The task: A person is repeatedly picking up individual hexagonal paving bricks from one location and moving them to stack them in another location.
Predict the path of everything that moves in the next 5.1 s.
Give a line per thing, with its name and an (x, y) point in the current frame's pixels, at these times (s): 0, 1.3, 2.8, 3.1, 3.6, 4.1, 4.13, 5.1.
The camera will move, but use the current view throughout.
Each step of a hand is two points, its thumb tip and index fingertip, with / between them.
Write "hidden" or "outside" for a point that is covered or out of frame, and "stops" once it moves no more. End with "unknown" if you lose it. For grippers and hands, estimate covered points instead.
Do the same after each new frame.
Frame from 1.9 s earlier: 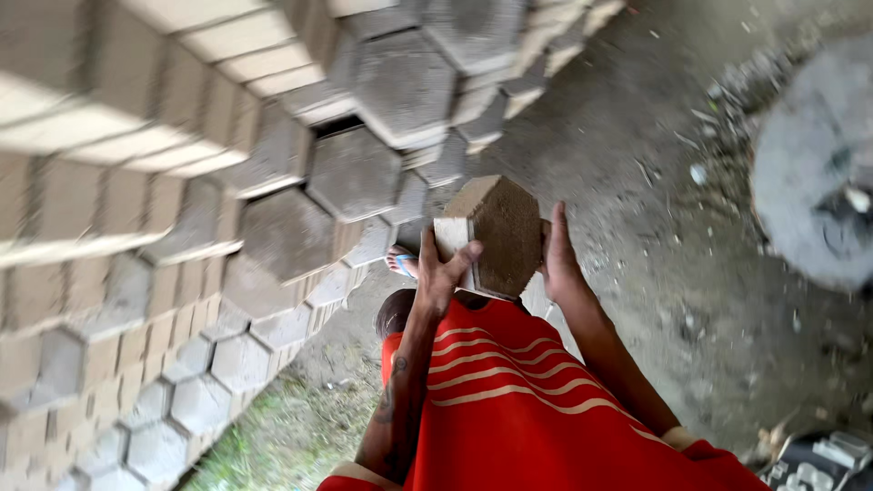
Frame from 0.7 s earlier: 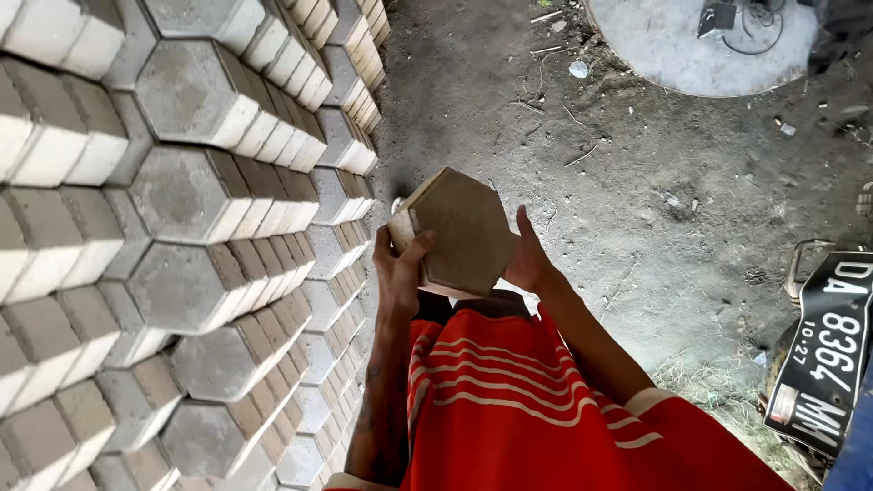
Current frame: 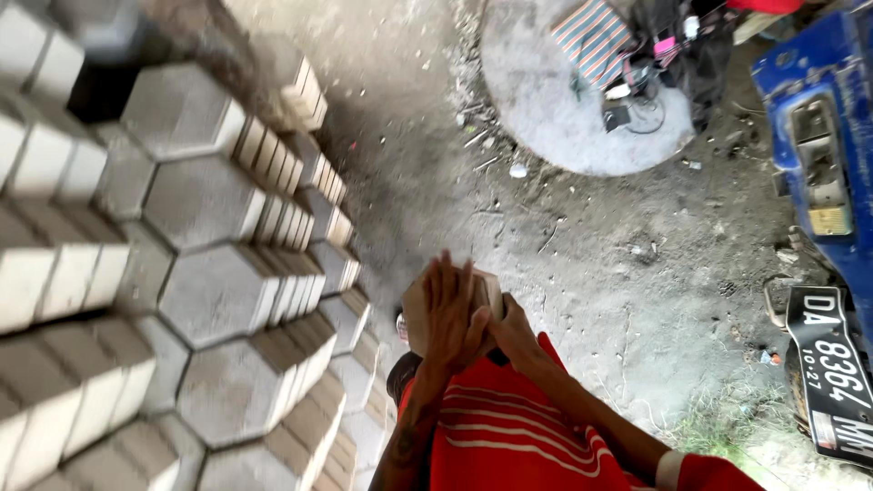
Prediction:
hexagonal concrete paving brick: (447, 314) outside outside outside outside outside outside outside
left hand: (489, 303)/(469, 260) outside outside outside outside outside outside outside
right hand: (477, 304)/(489, 308) outside outside outside outside outside outside outside

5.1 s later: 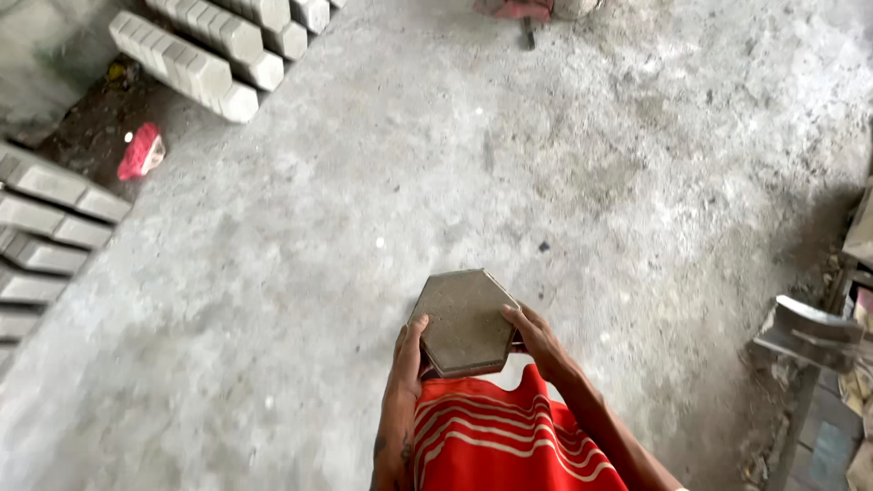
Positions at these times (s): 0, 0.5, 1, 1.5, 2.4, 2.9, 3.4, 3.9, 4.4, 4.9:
hexagonal concrete paving brick: (465, 322) (463, 98) outside outside outside outside outside outside outside outside
left hand: (429, 309)/(430, 321) (431, 80)/(434, 102) outside outside outside outside outside outside outside outside
right hand: (499, 304)/(504, 299) (499, 88)/(492, 106) outside outside outside outside outside outside outside outside

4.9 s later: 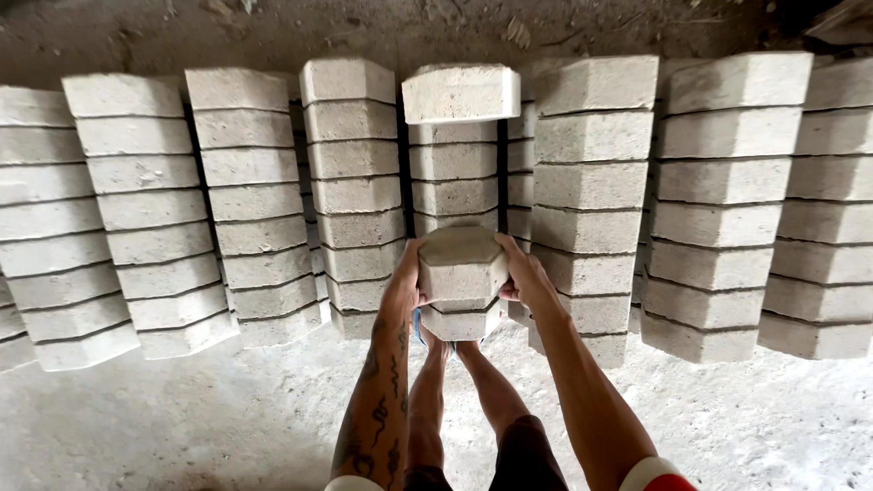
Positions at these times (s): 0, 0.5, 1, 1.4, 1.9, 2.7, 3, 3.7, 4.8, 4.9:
hexagonal concrete paving brick: (461, 266) (463, 259) (461, 201) (459, 149) (459, 145) (462, 143) (463, 146) (458, 145) (455, 134) (455, 134)
left hand: (424, 238)/(420, 262) (448, 244)/(409, 236) (458, 192)/(388, 156) (455, 133)/(381, 103) (455, 127)/(398, 114) (438, 95)/(393, 85) (441, 95)/(396, 85) (441, 122)/(390, 117) (360, 414)/(347, 416) (357, 431)/(345, 433)
right hand: (496, 235)/(500, 266) (497, 252)/(499, 247) (467, 195)/(508, 188) (475, 139)/(508, 141) (477, 132)/(504, 133) (486, 91)/(518, 92) (485, 93)/(502, 96) (486, 96)/(523, 104) (463, 377)/(480, 378) (469, 396)/(488, 394)

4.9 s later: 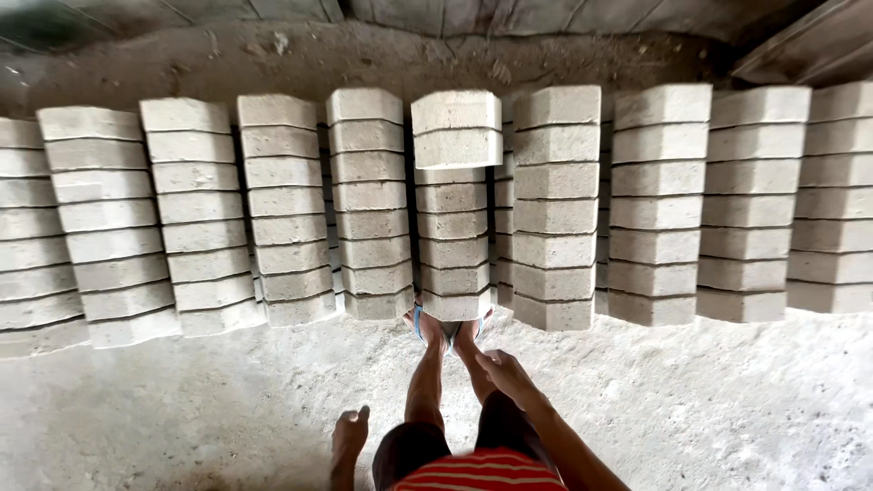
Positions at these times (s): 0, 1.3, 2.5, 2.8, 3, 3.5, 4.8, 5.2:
left hand: (372, 398)/(360, 405) outside (430, 186)/(394, 189) (454, 136)/(407, 136) (452, 143)/(397, 124) (451, 141)/(397, 125) (443, 110)/(411, 105) (442, 111)/(414, 109)
right hand: (470, 349)/(485, 356) outside (484, 156)/(514, 151) (468, 132)/(506, 133) (471, 140)/(505, 126) (469, 139)/(509, 123) (472, 110)/(483, 114) (474, 110)/(503, 118)

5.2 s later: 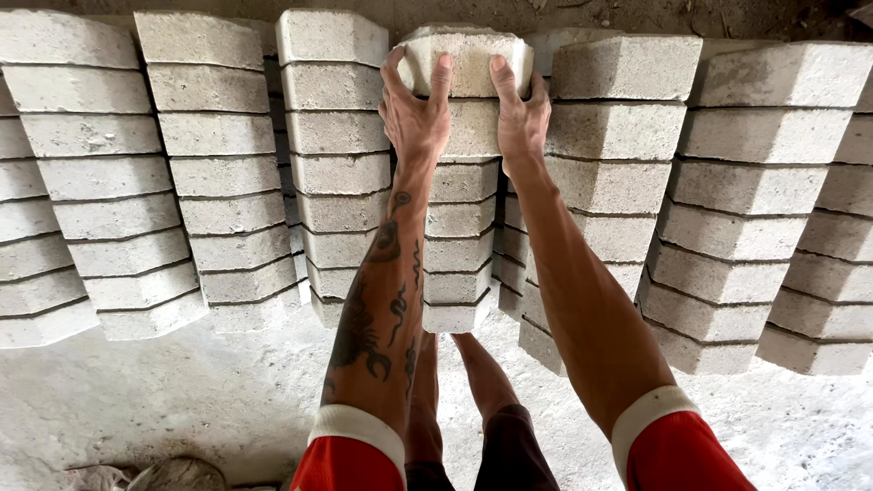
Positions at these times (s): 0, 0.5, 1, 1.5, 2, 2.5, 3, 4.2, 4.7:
left hand: (446, 62)/(403, 51) (449, 63)/(392, 49) (382, 325)/(370, 317) (374, 486)/(376, 464) outside outside outside outside outside
right hand: (499, 66)/(541, 72) (503, 66)/(545, 72) (464, 308)/(470, 304) (483, 479)/(483, 465) outside outside outside outside outside

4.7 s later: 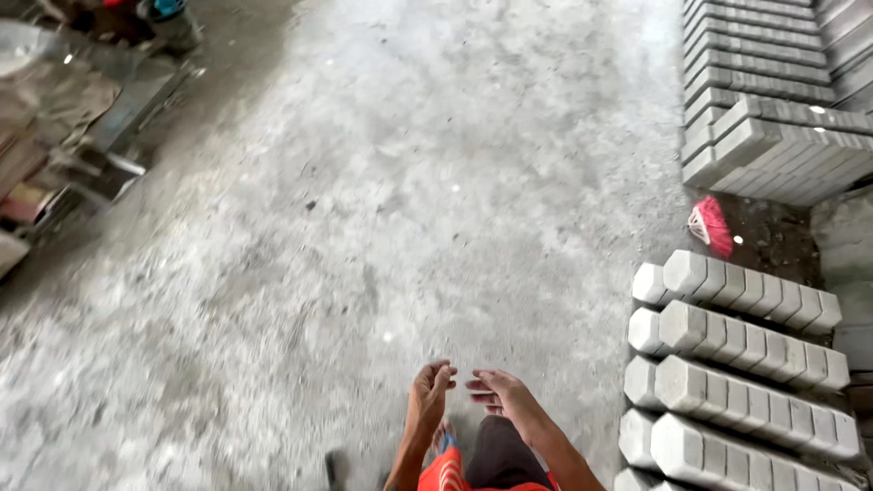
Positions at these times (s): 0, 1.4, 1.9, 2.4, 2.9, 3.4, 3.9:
left hand: (445, 369)/(450, 364) outside outside outside outside outside outside
right hand: (483, 370)/(470, 374) outside outside outside outside outside outside

